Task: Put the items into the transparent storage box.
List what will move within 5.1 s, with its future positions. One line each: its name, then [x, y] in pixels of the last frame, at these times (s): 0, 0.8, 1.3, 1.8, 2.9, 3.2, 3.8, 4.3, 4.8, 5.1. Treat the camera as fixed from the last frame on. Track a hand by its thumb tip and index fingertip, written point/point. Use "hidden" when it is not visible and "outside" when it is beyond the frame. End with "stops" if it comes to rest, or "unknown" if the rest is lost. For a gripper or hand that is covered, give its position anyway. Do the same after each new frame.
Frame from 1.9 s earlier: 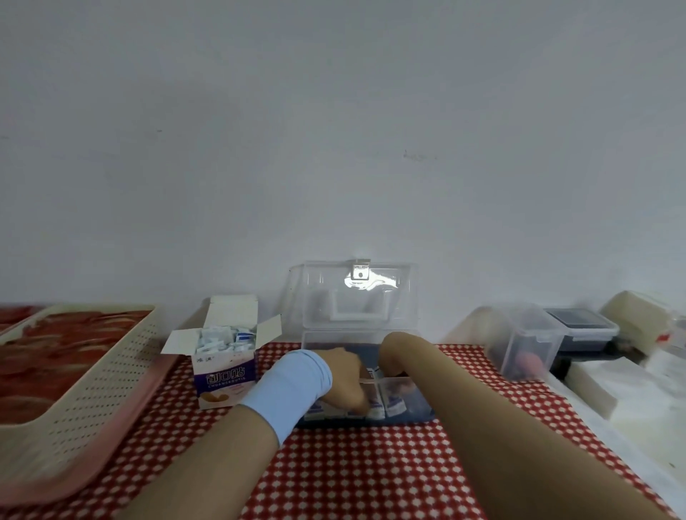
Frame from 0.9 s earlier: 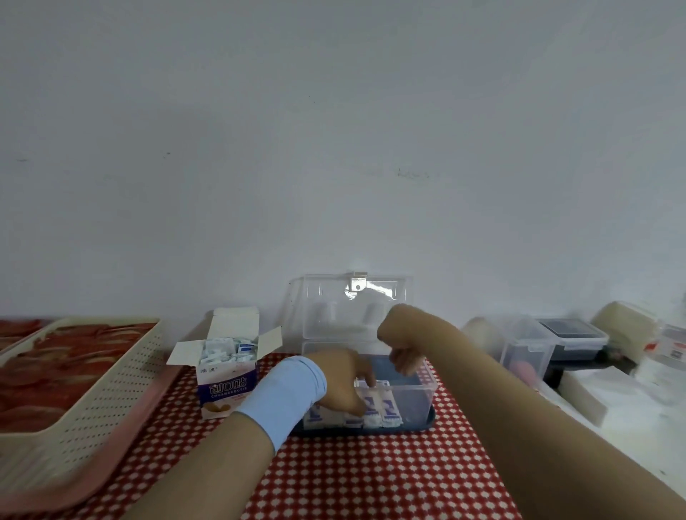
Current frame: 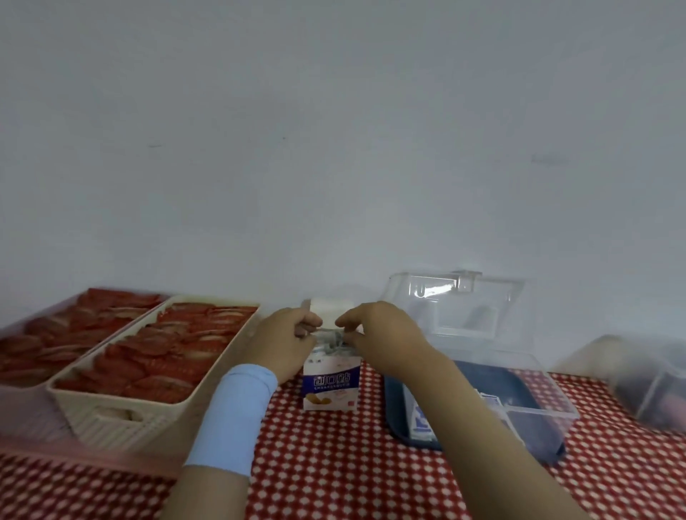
stack of wrapped bandages: hidden [333, 323] [331, 317] [324, 309] [324, 328] [305, 314] [300, 307] [292, 307] [293, 302] [312, 308]
left hand: [312, 331]/[323, 320] [326, 318]/[326, 315] [328, 295]/[348, 302] [328, 294]/[342, 296] [331, 315]/[336, 318] [317, 305]/[308, 308] [310, 298]/[301, 303] [304, 300]/[294, 305] [304, 295]/[295, 301] [320, 305]/[312, 311]
right hand: [346, 327]/[336, 317] [337, 308]/[334, 310] [348, 295]/[338, 291] [322, 317]/[334, 285] [342, 300]/[334, 278] [344, 325]/[345, 324] [333, 315]/[332, 313] [328, 317]/[322, 321] [340, 298]/[335, 308] [344, 286]/[338, 294]

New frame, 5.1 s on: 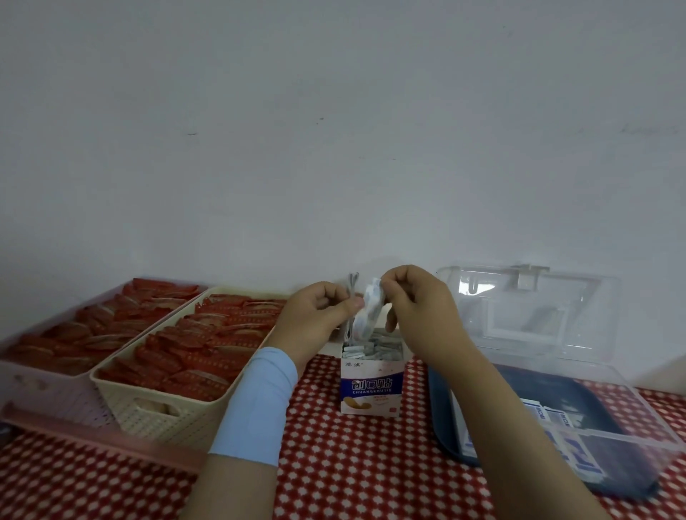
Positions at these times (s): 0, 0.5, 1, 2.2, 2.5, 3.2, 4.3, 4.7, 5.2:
stack of wrapped bandages: [352, 305] [374, 315] [368, 303] [598, 383] [680, 388] [680, 386] [620, 451] [617, 462] [622, 460]
left hand: [360, 301]/[352, 307] [368, 297]/[381, 303] [363, 284]/[380, 285] [554, 351]/[568, 352] [614, 360]/[653, 380] [626, 380]/[618, 374] [599, 440]/[568, 446] [600, 459]/[593, 439] [616, 479]/[590, 437]
right hand: [387, 281]/[381, 289] [382, 274]/[376, 283] [356, 330]/[370, 303] [572, 333]/[557, 340] [618, 334]/[601, 339] [638, 336]/[626, 338] [586, 403]/[585, 386] [589, 400]/[590, 395] [591, 401]/[588, 387]

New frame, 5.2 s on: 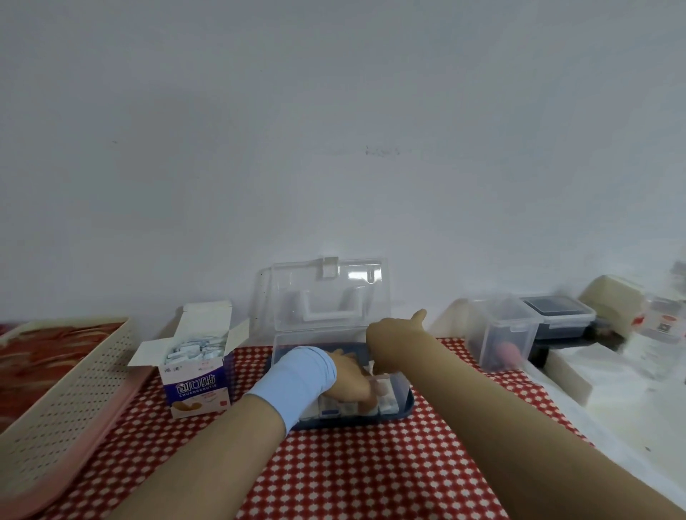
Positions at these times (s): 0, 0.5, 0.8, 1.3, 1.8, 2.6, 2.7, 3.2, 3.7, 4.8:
stack of wrapped bandages: hidden hidden hidden hidden hidden [187, 347] [192, 345] [195, 346] [197, 336] [185, 312]
left hand: [373, 408]/[376, 383] [356, 393]/[362, 361] [345, 396]/[351, 366] [259, 327]/[278, 323] [176, 342]/[187, 334] [169, 345]/[184, 331] [176, 341]/[186, 331] [188, 339]/[180, 342] [188, 341]/[185, 342] [173, 302]/[199, 307]
right hand: [379, 356]/[380, 346] [378, 346]/[380, 339] [374, 369]/[381, 359] [324, 302]/[299, 309] [205, 330]/[201, 330] [195, 324]/[193, 330] [196, 320]/[196, 326] [197, 331]/[194, 328] [195, 326]/[192, 322] [192, 291]/[182, 280]

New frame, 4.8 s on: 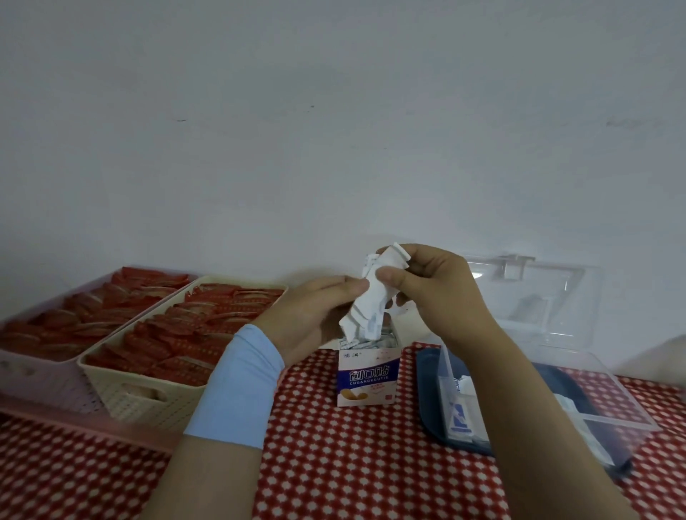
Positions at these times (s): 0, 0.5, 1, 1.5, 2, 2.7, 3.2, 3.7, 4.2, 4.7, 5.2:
stack of wrapped bandages: [373, 293] [359, 297] [357, 290] [357, 293] [360, 314] [368, 311] [379, 315] [371, 297] [370, 307] [461, 346] [500, 353]
left hand: [365, 280]/[383, 290] [361, 279]/[379, 287] [357, 278]/[382, 285] [358, 280]/[370, 278] [364, 306]/[387, 299] [373, 303]/[386, 310] [375, 302]/[397, 306] [371, 283]/[390, 288] [375, 289]/[394, 293] [447, 335]/[445, 336] [481, 356]/[474, 348]
right hand: [384, 272]/[376, 258] [362, 281]/[375, 246] [342, 333]/[371, 306] [336, 343]/[365, 303] [373, 278]/[362, 255] [381, 294]/[371, 293] [387, 294]/[375, 284] [359, 353]/[376, 307] [392, 279]/[388, 251] [459, 322]/[456, 324] [495, 336]/[486, 333]

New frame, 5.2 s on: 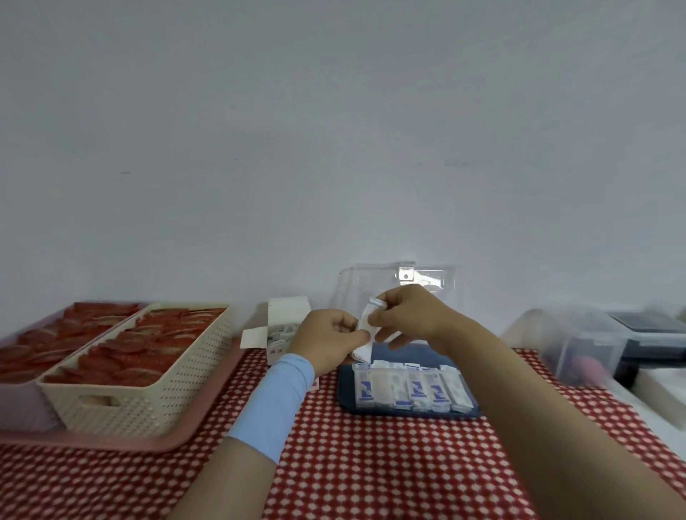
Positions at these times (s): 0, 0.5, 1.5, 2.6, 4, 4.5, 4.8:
stack of wrapped bandages: [367, 330] [362, 365] [362, 385] [354, 379] stops
left hand: [365, 337]/[363, 332] [351, 342]/[356, 355] [348, 339]/[356, 356] [274, 325]/[282, 315] [286, 320]/[282, 318] [281, 323]/[284, 331] [282, 316]/[286, 321]
right hand: [373, 321]/[370, 320] [375, 358]/[377, 359] [368, 356]/[380, 358] [287, 326]/[287, 316] [300, 311]/[300, 312] [294, 310]/[289, 307] [291, 319]/[297, 303]

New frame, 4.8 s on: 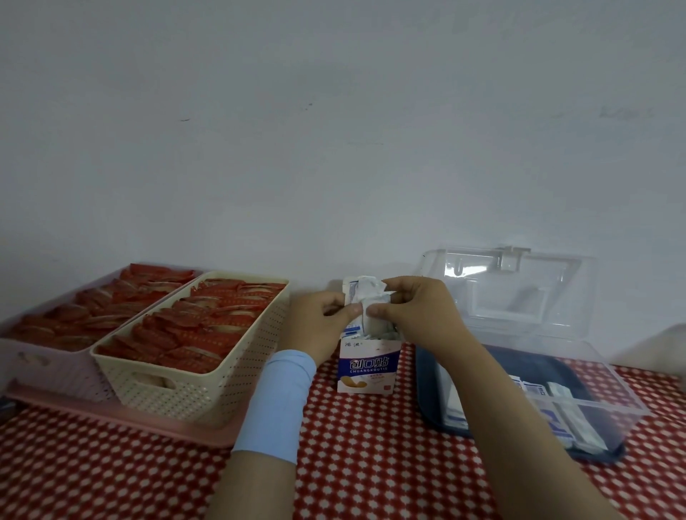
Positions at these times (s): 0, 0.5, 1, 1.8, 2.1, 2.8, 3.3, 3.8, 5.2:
stack of wrapped bandages: [366, 308] [362, 310] [364, 309] [385, 293] [375, 295] [368, 302] [363, 291] [363, 294] [383, 318]
left hand: [357, 302]/[361, 309] [362, 311]/[360, 307] [356, 302]/[360, 310] [374, 280]/[377, 277] [362, 288]/[381, 292] [371, 281]/[390, 285] [361, 279]/[386, 281] [362, 281]/[378, 285] [382, 299]/[410, 306]
right hand: [368, 307]/[374, 288] [372, 301]/[375, 299] [376, 292]/[379, 287] [392, 271]/[386, 262] [378, 273]/[373, 256] [367, 269]/[371, 246] [346, 344]/[371, 301] [344, 352]/[375, 309] [397, 293]/[387, 293]

